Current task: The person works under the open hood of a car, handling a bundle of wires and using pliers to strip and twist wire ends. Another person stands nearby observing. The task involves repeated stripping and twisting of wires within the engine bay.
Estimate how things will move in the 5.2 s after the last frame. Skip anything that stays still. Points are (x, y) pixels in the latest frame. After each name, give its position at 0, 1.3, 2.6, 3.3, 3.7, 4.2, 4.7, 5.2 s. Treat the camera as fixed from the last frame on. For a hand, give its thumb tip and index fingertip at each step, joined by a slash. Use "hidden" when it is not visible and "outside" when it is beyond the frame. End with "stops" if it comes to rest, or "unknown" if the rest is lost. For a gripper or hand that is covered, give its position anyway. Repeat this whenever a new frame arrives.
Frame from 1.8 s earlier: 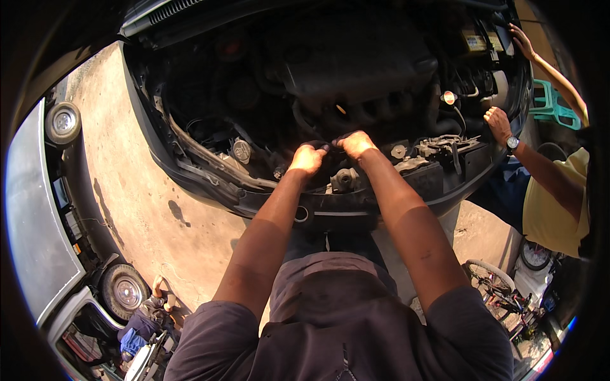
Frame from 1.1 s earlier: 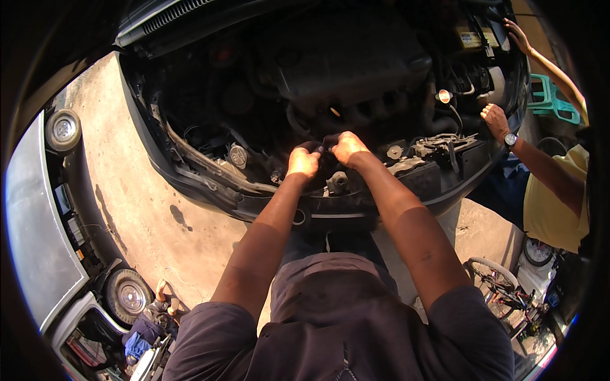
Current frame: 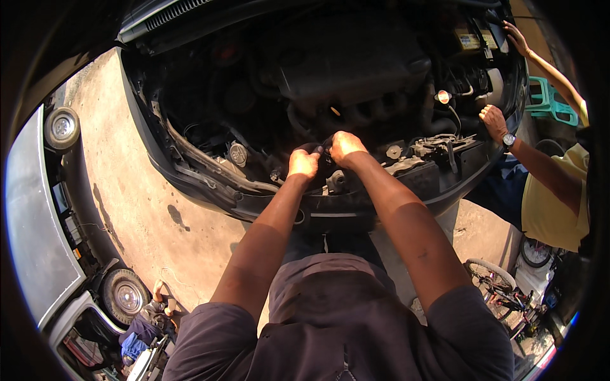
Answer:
right hand: (330, 151)/(329, 144) (324, 145)/(330, 147) (326, 148)/(325, 145) (318, 142)/(321, 147) (324, 144)/(328, 147) (326, 145)/(326, 147) stops

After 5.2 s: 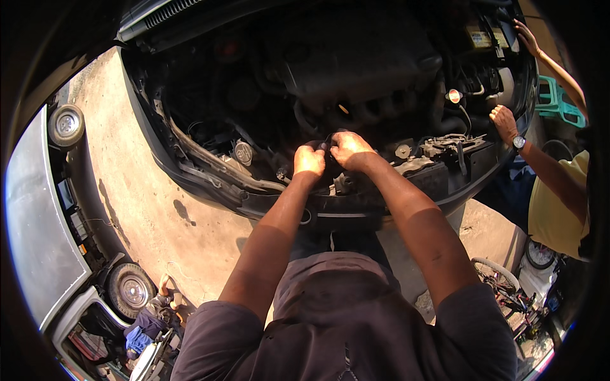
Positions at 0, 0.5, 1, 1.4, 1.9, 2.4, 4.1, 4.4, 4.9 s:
wire bundle with connector: (327, 146) (331, 145) (346, 132) (353, 133) (347, 135) (333, 144) stops
left hand: (323, 145)/(322, 144) (328, 147)/(327, 144) (344, 136)/(337, 137) (344, 135)/(341, 137) (338, 136)/(335, 137) (330, 147)/(330, 140) (325, 147)/(326, 150) (328, 143)/(325, 144) (328, 145)/(327, 141)
right hand: (333, 147)/(333, 145) (333, 147)/(335, 148) (341, 126)/(350, 128) (349, 133)/(355, 134) (350, 139)/(347, 133) (341, 142)/(340, 140) (333, 143)/(338, 147) (338, 141)/(338, 141) (336, 145)/(335, 141)

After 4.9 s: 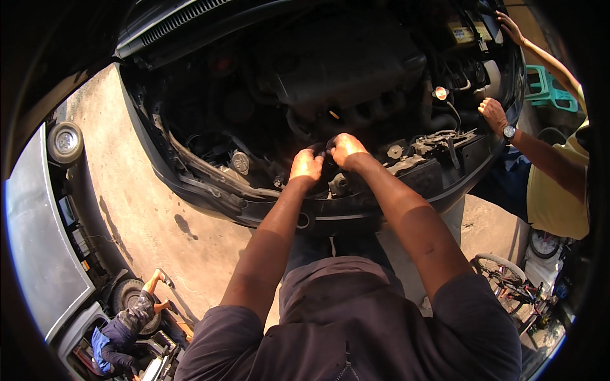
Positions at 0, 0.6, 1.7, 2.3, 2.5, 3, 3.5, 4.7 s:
right hand: (330, 151)/(329, 147) (328, 153)/(331, 152) (330, 148)/(326, 146) (331, 150)/(331, 148) (329, 149)/(328, 146) (328, 150)/(329, 146) (326, 154)/(327, 150) (407, 271)/(408, 271)

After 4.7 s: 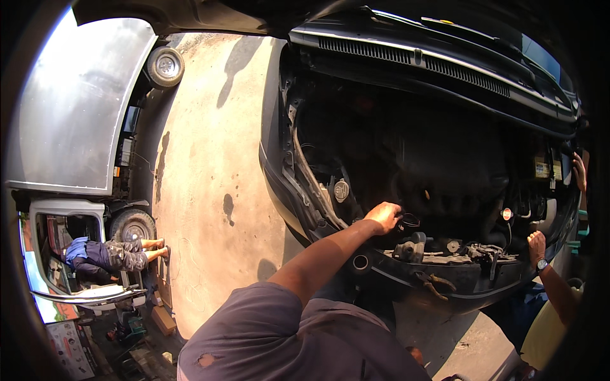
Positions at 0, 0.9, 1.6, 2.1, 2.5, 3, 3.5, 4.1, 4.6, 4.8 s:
wire bundle with connector: (408, 219) (411, 215) (403, 195) (403, 221) (401, 203) (405, 203) (404, 201) (407, 203) stops
yellow-handled pliers: (434, 281) hidden hidden (432, 285) (437, 275) (418, 232) (412, 225) (409, 225) stops
left hand: (400, 218)/(398, 215) (399, 219)/(401, 214) (393, 206)/(390, 205) (387, 220)/(381, 210) (388, 212)/(380, 206) (395, 214)/(394, 220) (390, 219)/(392, 217) (395, 225)/(393, 217) stops
right hand: (400, 352)/(400, 353) (418, 221)/(431, 209) (419, 241)/(429, 231) (433, 304)/(446, 280) (438, 286)/(442, 266) (419, 249)/(426, 241) (420, 238)/(425, 235) (417, 236)/(422, 233) stops

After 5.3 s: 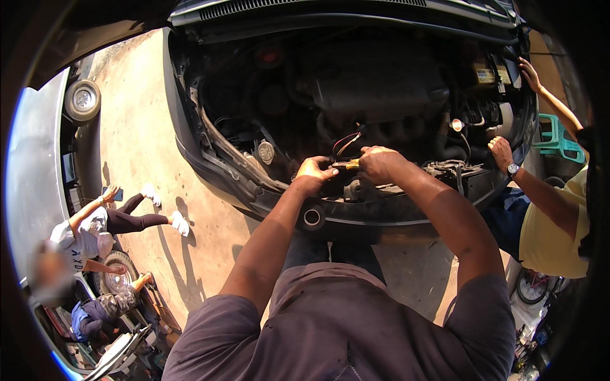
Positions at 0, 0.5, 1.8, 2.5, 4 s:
wire bundle with connector: (344, 144) (347, 151) (347, 155) (328, 153) (340, 161)
yellow-handled pliers: (350, 165) (394, 163) (375, 192) (343, 151) (356, 158)
left hand: (337, 173)/(333, 161) (289, 188)/(288, 174) (332, 165)/(332, 161) (331, 153)/(331, 151) (338, 158)/(336, 155)
right hand: (368, 172)/(370, 171) (398, 180)/(402, 174) (382, 213)/(386, 201) (342, 165)/(349, 164) (359, 170)/(366, 162)

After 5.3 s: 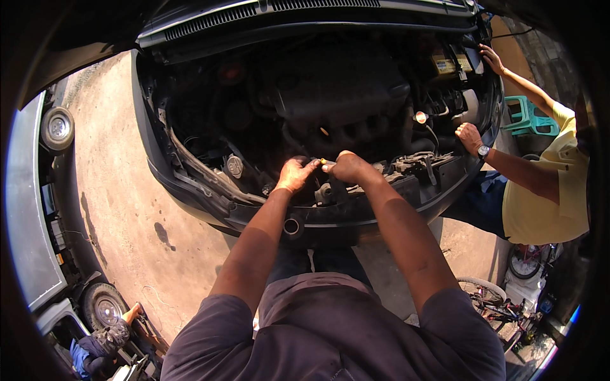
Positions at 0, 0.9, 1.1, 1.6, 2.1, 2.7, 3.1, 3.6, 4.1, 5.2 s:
wire bundle with connector: (317, 168) (314, 171) (313, 169) (305, 158) (306, 163) (301, 168) (291, 166) (301, 170) (299, 171) (304, 180)
yellow-handled pliers: (327, 164) (356, 204) (360, 211) (359, 214) stops
left hand: (320, 162)/(308, 162) (298, 166)/(299, 169) (295, 165)/(299, 168) (294, 161)/(299, 161) (303, 166)/(302, 163) (283, 171)/(286, 170) (301, 170)/(300, 166) (303, 178)/(303, 177) (291, 167)/(294, 168) (298, 174)/(294, 173)
right hand: (322, 168)/(339, 174) (363, 222)/(365, 207) (359, 229)/(364, 215) (322, 166)/(316, 161) (314, 165)/(312, 159) (308, 156)/(306, 155) (289, 165)/(288, 164) (307, 138)/(304, 135) (306, 174)/(306, 167) (307, 169)/(304, 165)

